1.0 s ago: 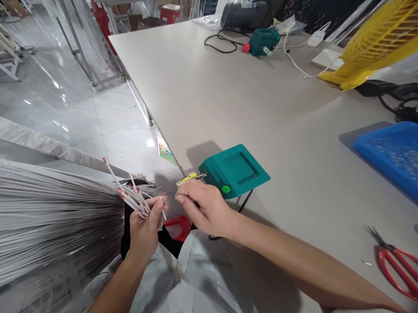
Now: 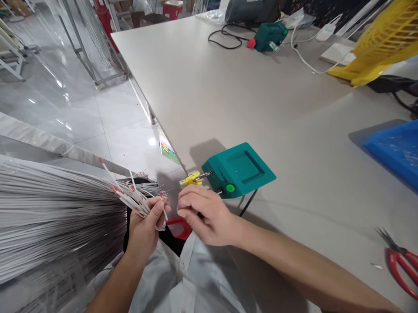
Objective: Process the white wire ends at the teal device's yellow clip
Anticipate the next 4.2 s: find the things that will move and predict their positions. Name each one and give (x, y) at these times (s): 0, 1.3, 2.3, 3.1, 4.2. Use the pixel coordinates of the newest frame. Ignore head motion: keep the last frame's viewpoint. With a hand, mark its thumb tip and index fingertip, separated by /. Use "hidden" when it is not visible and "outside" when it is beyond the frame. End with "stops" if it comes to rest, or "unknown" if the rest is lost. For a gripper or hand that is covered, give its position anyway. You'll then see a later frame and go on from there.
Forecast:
bundle of white wires: (137, 201) (148, 205) (156, 191) (158, 194) (140, 199)
left hand: (164, 201)/(166, 200) (174, 207)/(175, 204) (181, 193)/(176, 180) (181, 195)/(179, 189) (164, 201)/(167, 197)
right hand: (182, 208)/(177, 212) (176, 207)/(174, 200) (200, 176)/(203, 182) (192, 191)/(188, 168) (176, 228)/(177, 231)

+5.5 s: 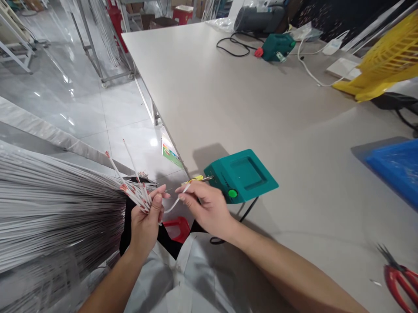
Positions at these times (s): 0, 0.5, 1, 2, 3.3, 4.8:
bundle of white wires: (140, 197) (147, 201) (150, 201) (138, 206) (145, 205) (144, 206)
left hand: (160, 195)/(163, 187) (171, 201)/(174, 199) (175, 204)/(176, 202) (168, 210)/(169, 216) (170, 205)/(174, 204) (171, 207)/(175, 206)
right hand: (184, 192)/(182, 196) (174, 206)/(172, 217) (178, 197)/(173, 203) (169, 210)/(168, 213) (185, 214)/(180, 218) (180, 203)/(175, 200)

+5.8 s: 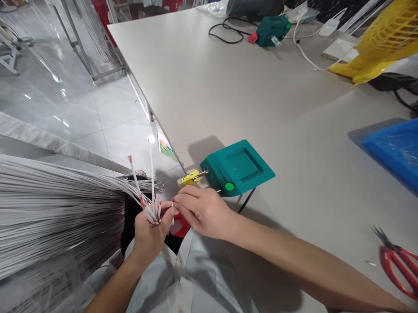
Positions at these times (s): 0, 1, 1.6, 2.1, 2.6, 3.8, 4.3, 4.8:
bundle of white wires: (148, 208) (156, 191) (155, 192) (139, 200) (141, 204) (131, 202) (137, 201) (144, 203)
left hand: (178, 211)/(177, 207) (181, 192)/(175, 179) (178, 192)/(172, 180) (166, 204)/(166, 202) (167, 208)/(170, 203) (130, 189)/(140, 184) (165, 199)/(167, 196) (167, 201)/(170, 204)
right hand: (179, 206)/(175, 208) (203, 176)/(199, 183) (191, 191)/(183, 164) (172, 203)/(167, 205) (172, 212)/(171, 219) (178, 198)/(178, 203) (174, 201)/(167, 196) (175, 198)/(173, 205)

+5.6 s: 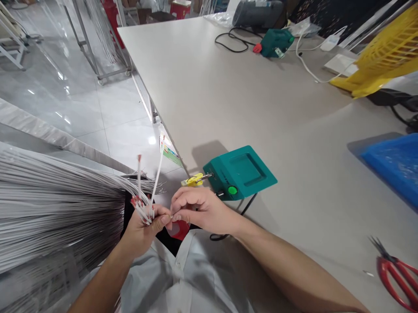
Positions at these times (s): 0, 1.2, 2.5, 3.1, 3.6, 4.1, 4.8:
bundle of white wires: (144, 207) (141, 205) (150, 208) (147, 207) (151, 214) (147, 204) (155, 190)
left hand: (170, 216)/(169, 227) (167, 207)/(171, 210) (173, 207)/(173, 211) (173, 208)/(175, 212) (173, 212)/(174, 210) (172, 201)/(170, 200) (179, 190)/(176, 178)
right hand: (173, 217)/(174, 219) (170, 204)/(170, 207) (179, 207)/(176, 208) (177, 204)/(171, 206) (177, 210)/(179, 215) (193, 192)/(186, 190) (204, 176)/(204, 187)

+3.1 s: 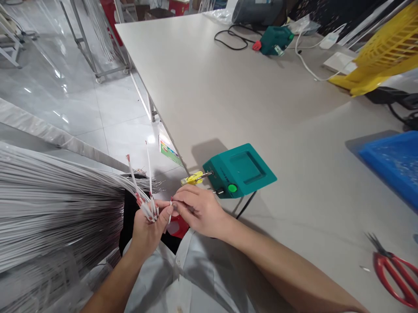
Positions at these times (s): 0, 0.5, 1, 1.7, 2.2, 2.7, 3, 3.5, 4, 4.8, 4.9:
bundle of white wires: (147, 205) (151, 212) (147, 202) (155, 189) (159, 190) (158, 193) (145, 195) (143, 201) (148, 201) (147, 202) (152, 202)
left hand: (173, 207)/(175, 210) (173, 210)/(174, 209) (171, 200)/(170, 198) (179, 189)/(175, 177) (182, 190)/(177, 178) (181, 192)/(176, 180) (169, 194)/(166, 190) (170, 205)/(171, 207) (175, 206)/(173, 207) (167, 200)/(167, 188) (171, 202)/(171, 188)
right hand: (177, 203)/(171, 205) (177, 208)/(179, 213) (193, 190)/(186, 188) (204, 175)/(203, 185) (203, 175)/(203, 179) (194, 190)/(187, 162) (188, 193)/(183, 180) (172, 204)/(169, 206) (173, 205)/(167, 204) (178, 198)/(170, 201) (180, 199)/(169, 200)

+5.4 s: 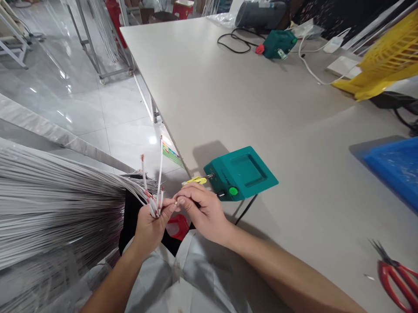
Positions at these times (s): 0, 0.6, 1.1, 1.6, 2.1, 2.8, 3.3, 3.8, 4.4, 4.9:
bundle of white wires: (152, 203) (148, 204) (148, 205) (151, 208) (144, 204) (144, 208) (141, 204) (154, 209) (149, 197) (156, 191)
left hand: (175, 203)/(179, 203) (176, 205)/(176, 205) (172, 206)/(174, 212) (174, 214)/(173, 226) (169, 207)/(174, 212) (173, 206)/(174, 206) (166, 201)/(167, 202) (176, 209)/(177, 212) (173, 197)/(170, 183) (181, 190)/(177, 177)
right hand: (182, 196)/(175, 202) (179, 199)/(174, 205) (182, 201)/(174, 193) (179, 213)/(177, 215) (175, 205)/(174, 207) (180, 200)/(174, 203) (183, 204)/(177, 203) (182, 207)/(181, 211) (208, 180)/(197, 177) (202, 177)/(204, 180)

